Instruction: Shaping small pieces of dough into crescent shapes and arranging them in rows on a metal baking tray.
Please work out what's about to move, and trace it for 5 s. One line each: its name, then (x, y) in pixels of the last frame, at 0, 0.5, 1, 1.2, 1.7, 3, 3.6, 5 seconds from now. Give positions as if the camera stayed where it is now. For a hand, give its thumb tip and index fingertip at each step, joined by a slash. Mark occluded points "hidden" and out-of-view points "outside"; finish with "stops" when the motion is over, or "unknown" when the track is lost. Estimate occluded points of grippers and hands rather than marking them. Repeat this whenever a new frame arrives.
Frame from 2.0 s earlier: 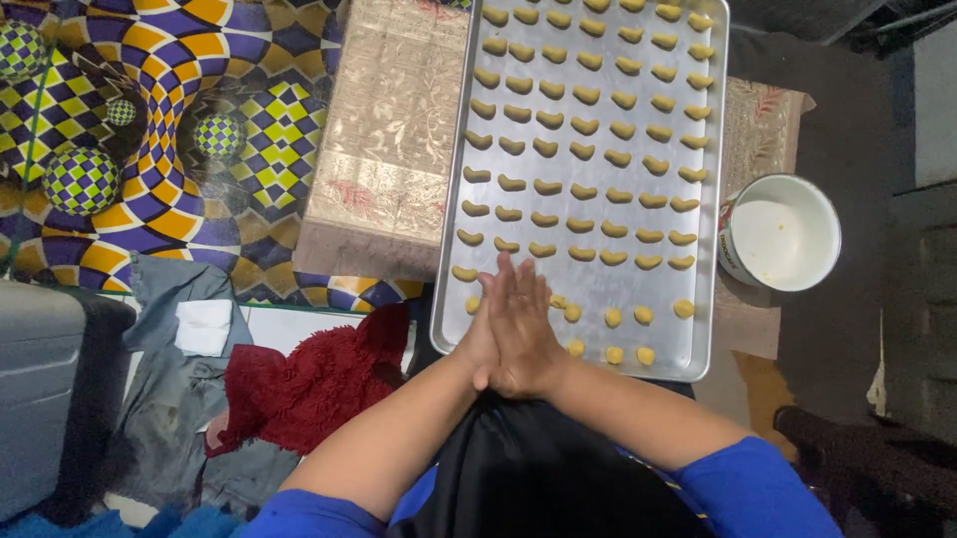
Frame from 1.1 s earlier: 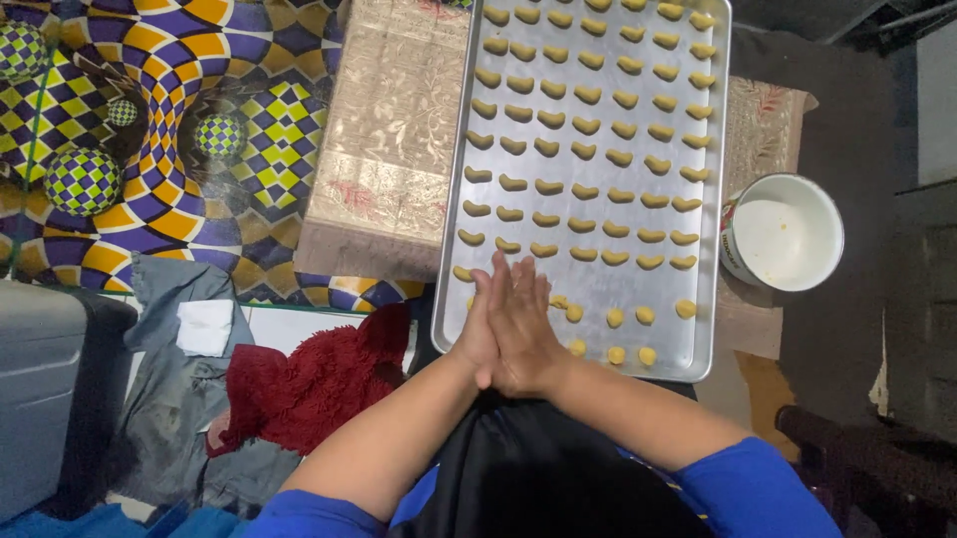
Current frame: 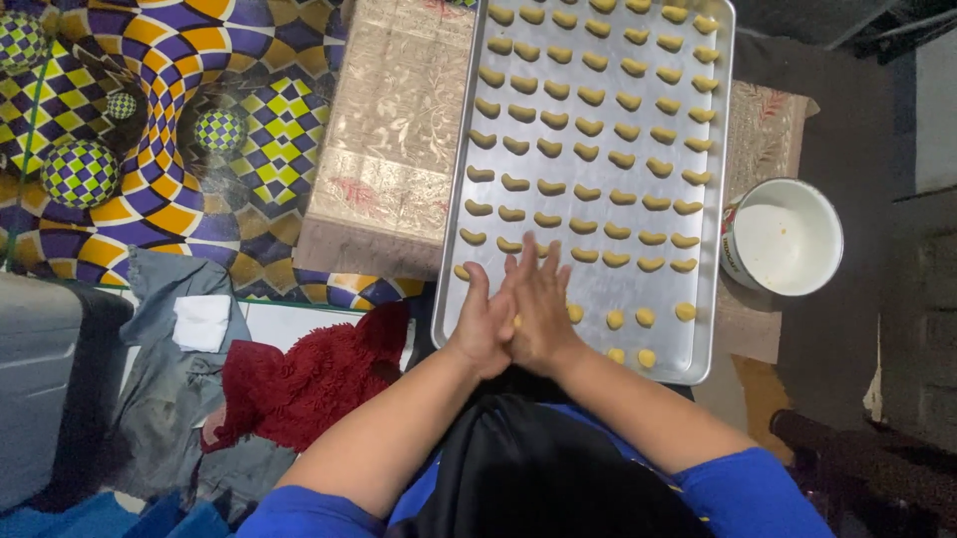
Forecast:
left hand: (461, 251)/(527, 247) (461, 253)/(531, 247) (460, 257)/(525, 253) (470, 247)/(538, 251) (478, 262)/(538, 269) (465, 253)/(530, 257) (477, 259)/(540, 265) (458, 264)/(522, 245)
right hand: (497, 342)/(528, 247) (503, 330)/(532, 240) (506, 333)/(535, 242) (483, 360)/(516, 258) (486, 355)/(520, 255) (508, 342)/(533, 248) (494, 331)/(525, 249) (487, 393)/(507, 274)

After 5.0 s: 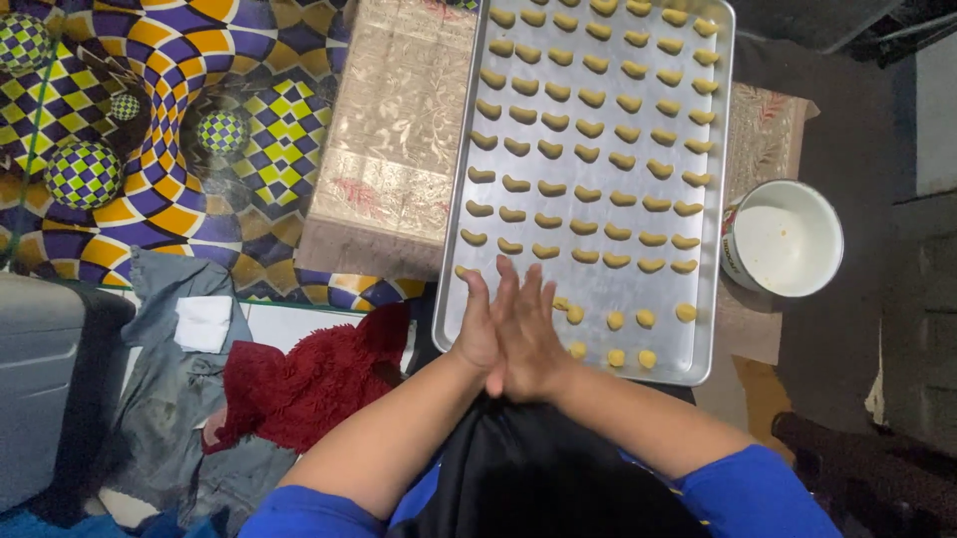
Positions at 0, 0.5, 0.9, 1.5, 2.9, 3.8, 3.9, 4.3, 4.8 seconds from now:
small yellow dough piece: hidden (514, 324) (509, 327) (518, 317) (517, 313) (513, 317) (514, 318) (541, 283) (501, 286)
left hand: (459, 266)/(522, 248) (454, 262)/(526, 242) (461, 263)/(525, 247) (448, 265)/(526, 256) (496, 260)/(493, 249) (508, 262)/(519, 262) (509, 263)/(519, 263) (433, 225)/(456, 222) (463, 228)/(476, 236)
right hand: (487, 394)/(508, 276) (501, 348)/(535, 245) (490, 345)/(528, 250) (529, 314)/(547, 231) (514, 317)/(511, 299) (508, 322)/(508, 305) (509, 323)/(508, 307) (541, 288)/(545, 270) (509, 290)/(503, 278)

